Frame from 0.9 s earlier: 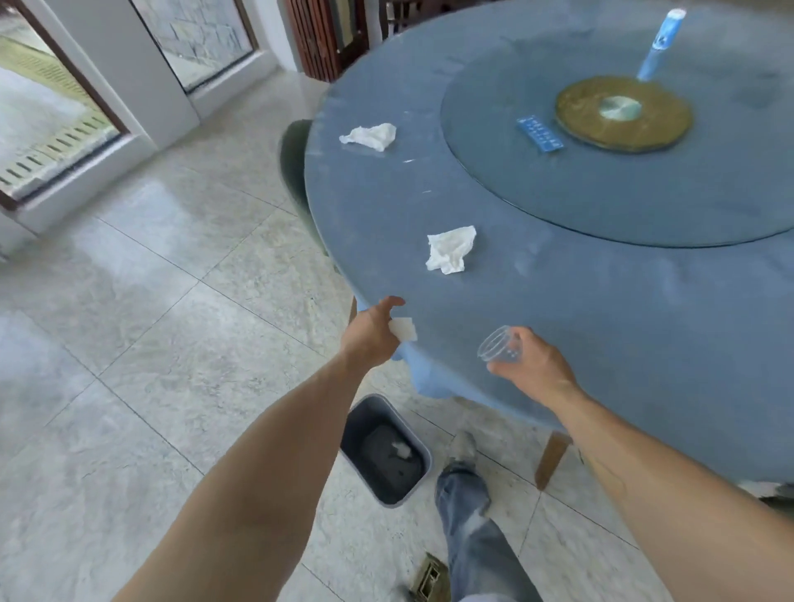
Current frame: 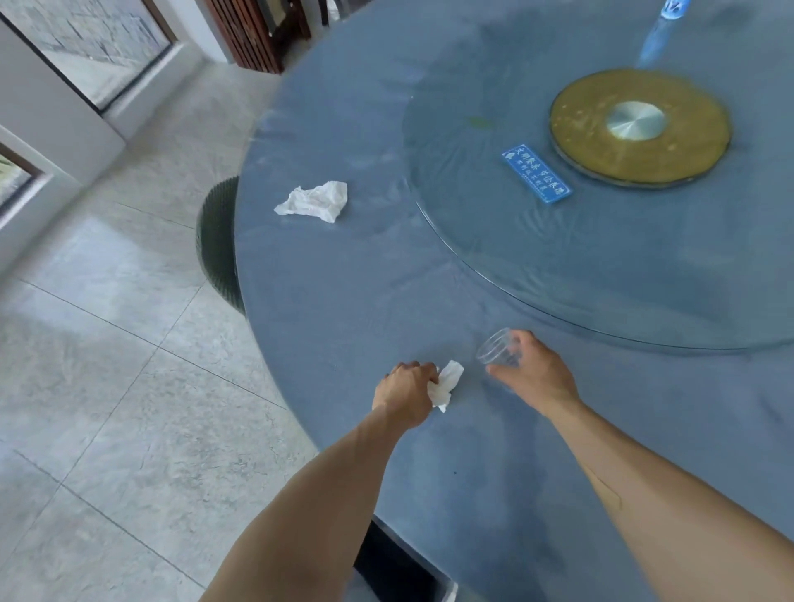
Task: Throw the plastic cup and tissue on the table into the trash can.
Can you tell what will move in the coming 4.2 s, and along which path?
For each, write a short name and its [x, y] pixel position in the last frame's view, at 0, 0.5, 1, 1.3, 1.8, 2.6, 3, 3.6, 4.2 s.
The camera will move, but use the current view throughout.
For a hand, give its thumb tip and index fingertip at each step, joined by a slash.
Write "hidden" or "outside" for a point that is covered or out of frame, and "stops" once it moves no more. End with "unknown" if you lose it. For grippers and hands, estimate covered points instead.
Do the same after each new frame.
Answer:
clear plastic cup: [499, 349] [387, 315] [370, 307] [390, 334] [378, 411] outside outside [407, 572] [405, 548]
crumpled white tissue: [444, 385] [302, 308] [294, 220] hidden hidden hidden hidden hidden hidden
crumpled white tissue: [315, 201] [315, 201] [315, 201] [316, 209] [304, 349] outside outside [373, 536] [391, 536]
left hand: [420, 394]/[429, 378] [304, 319]/[317, 308] [298, 224]/[315, 183] [297, 228]/[309, 223] [280, 366]/[294, 345] outside outside [357, 546]/[372, 529] [379, 542]/[385, 530]
right hand: [486, 363]/[504, 337] [370, 327]/[398, 308] [354, 318]/[383, 303] [371, 341]/[402, 327] [355, 433]/[399, 406] outside outside [394, 579]/[418, 553] [397, 561]/[415, 535]

